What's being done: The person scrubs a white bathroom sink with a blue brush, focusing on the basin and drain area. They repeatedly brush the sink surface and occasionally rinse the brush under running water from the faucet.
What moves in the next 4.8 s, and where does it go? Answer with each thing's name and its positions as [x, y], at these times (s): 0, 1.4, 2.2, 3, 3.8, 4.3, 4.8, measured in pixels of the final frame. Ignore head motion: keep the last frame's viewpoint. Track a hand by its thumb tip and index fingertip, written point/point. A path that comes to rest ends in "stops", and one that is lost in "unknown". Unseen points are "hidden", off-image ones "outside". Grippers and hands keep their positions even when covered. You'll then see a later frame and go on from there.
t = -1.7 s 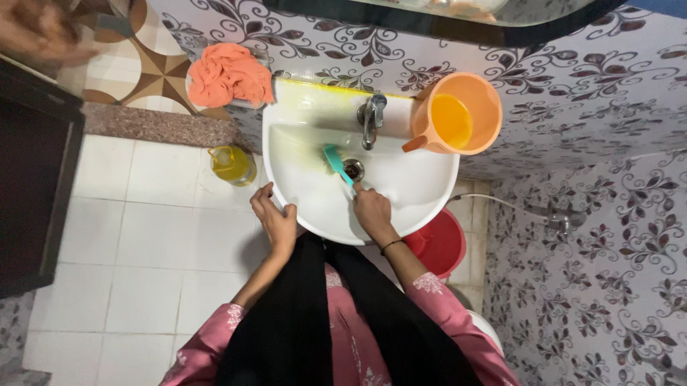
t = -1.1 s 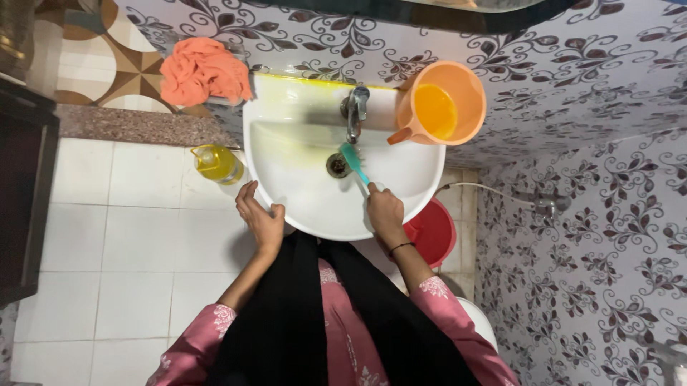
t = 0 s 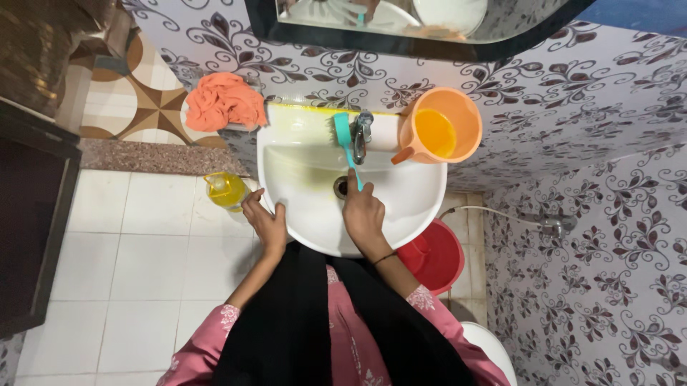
turquoise scrub brush: [348, 151] [318, 132] [288, 130] [285, 174] [296, 206] stops
left hand: [279, 205]/[261, 190] [281, 218]/[264, 193] [281, 218]/[263, 191] [290, 227]/[275, 213] [291, 227]/[276, 211] [289, 226]/[281, 225] [289, 234]/[288, 225]
right hand: [354, 193]/[355, 166] [335, 171]/[328, 149] [317, 161]/[304, 144] [316, 205]/[304, 185] [330, 230]/[315, 213] [323, 231]/[309, 210] [319, 230]/[308, 210]

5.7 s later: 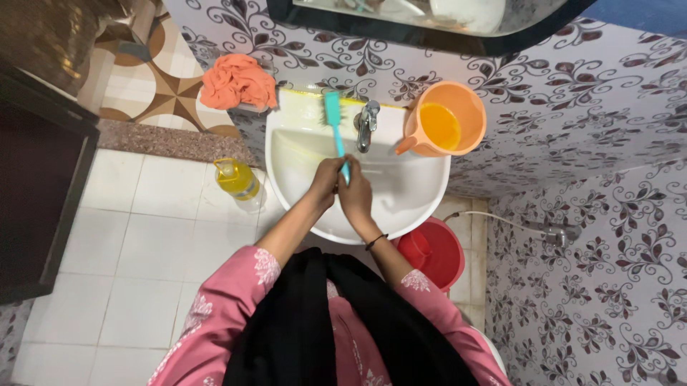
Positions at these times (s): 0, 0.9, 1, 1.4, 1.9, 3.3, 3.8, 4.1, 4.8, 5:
turquoise scrub brush: [337, 133] [336, 137] [336, 137] [354, 116] [328, 126] [336, 143] [351, 130] [349, 120] [321, 113] [343, 119]
left hand: [341, 159]/[346, 166] [318, 155]/[318, 145] [323, 164]/[318, 149] [332, 146]/[332, 124] [311, 151]/[311, 134] [318, 163]/[321, 163] [313, 183]/[314, 178] stops
right hand: [339, 173]/[348, 154] [340, 185]/[340, 180] [344, 182]/[343, 176] [343, 190]/[341, 182] [353, 194]/[352, 189] [326, 160]/[325, 155] [353, 164]/[361, 136] [364, 157]/[362, 130] [346, 149]/[336, 118] [359, 149]/[354, 126]

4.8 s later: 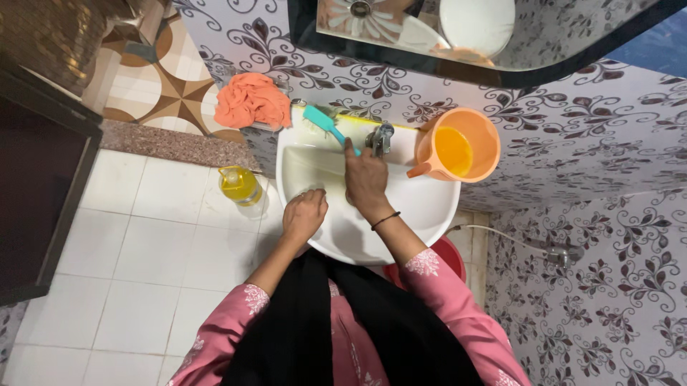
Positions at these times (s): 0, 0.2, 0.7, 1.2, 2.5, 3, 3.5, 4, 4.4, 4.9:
turquoise scrub brush: [336, 133] [357, 139] [320, 132] [317, 148] [329, 161] [316, 148] [357, 139] [324, 151] [323, 163] [328, 155]
left hand: [323, 199]/[322, 194] [323, 199]/[322, 196] [321, 199]/[321, 196] [323, 200]/[322, 197] [319, 202]/[319, 199] [312, 211]/[311, 210] [314, 214]/[313, 214] stops
right hand: [359, 169]/[351, 138] [371, 169]/[367, 147] [339, 161]/[337, 142] [340, 177]/[337, 158] [343, 195]/[345, 175] [335, 172]/[331, 156] [372, 159]/[371, 141] [346, 180]/[342, 161] [343, 192]/[342, 172] [340, 188]/[342, 169]

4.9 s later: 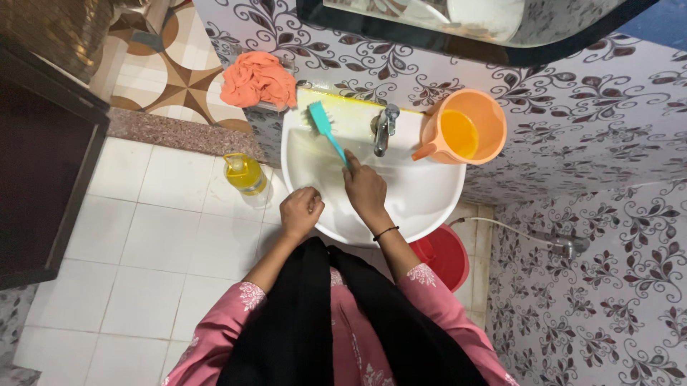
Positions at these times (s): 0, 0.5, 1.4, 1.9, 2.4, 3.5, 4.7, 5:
turquoise scrub brush: [331, 137] [310, 154] [332, 188] [342, 179] [366, 188] [399, 202] [384, 232] [397, 226]
left hand: [317, 198]/[316, 198] [304, 203]/[298, 195] [307, 179]/[305, 173] [310, 178]/[310, 172] [314, 178]/[313, 173] stops
right hand: [342, 171]/[345, 152] [329, 182]/[328, 161] [344, 207]/[344, 192] [353, 204]/[355, 188] [377, 206]/[378, 196] [414, 219]/[411, 206] [411, 243]/[406, 234] [425, 237]/[419, 232]

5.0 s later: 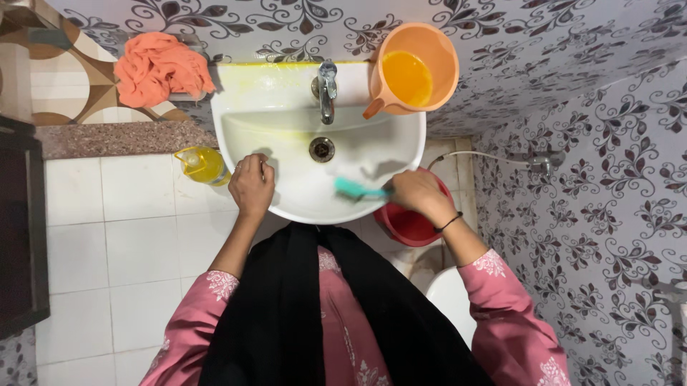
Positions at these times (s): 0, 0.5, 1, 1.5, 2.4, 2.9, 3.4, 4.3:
turquoise scrub brush: [367, 192] [376, 179] [368, 177] [337, 186] [319, 188] [333, 178] [309, 149] [338, 152]
right hand: [397, 197]/[391, 193] [400, 189]/[389, 178] [390, 185]/[384, 180] [367, 200]/[362, 186] [350, 203]/[348, 192] [354, 191]/[353, 180] [329, 168]/[324, 155] [354, 174]/[348, 160]

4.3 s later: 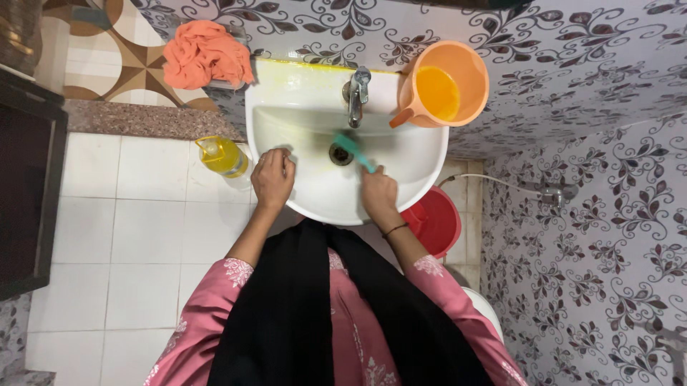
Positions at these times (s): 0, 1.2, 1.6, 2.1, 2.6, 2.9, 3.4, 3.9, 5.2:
turquoise scrub brush: [359, 157] [405, 182] [405, 176] [427, 168] [416, 186] [369, 209] [355, 209] [324, 200] [370, 169]
left hand: [285, 157]/[286, 156] [287, 158]/[287, 156] [287, 158]/[287, 156] [286, 159]/[287, 157] [285, 158]/[286, 156] [285, 157]/[286, 155] [283, 157]/[284, 155] [273, 156]/[253, 140] [272, 156]/[259, 141]
right hand: [372, 180]/[367, 165] [436, 195]/[424, 182] [432, 190]/[421, 175] [444, 194]/[436, 180] [432, 207]/[426, 193] [392, 225]/[388, 212] [379, 230]/[376, 214] [347, 222]/[342, 209] [382, 187]/[375, 174]

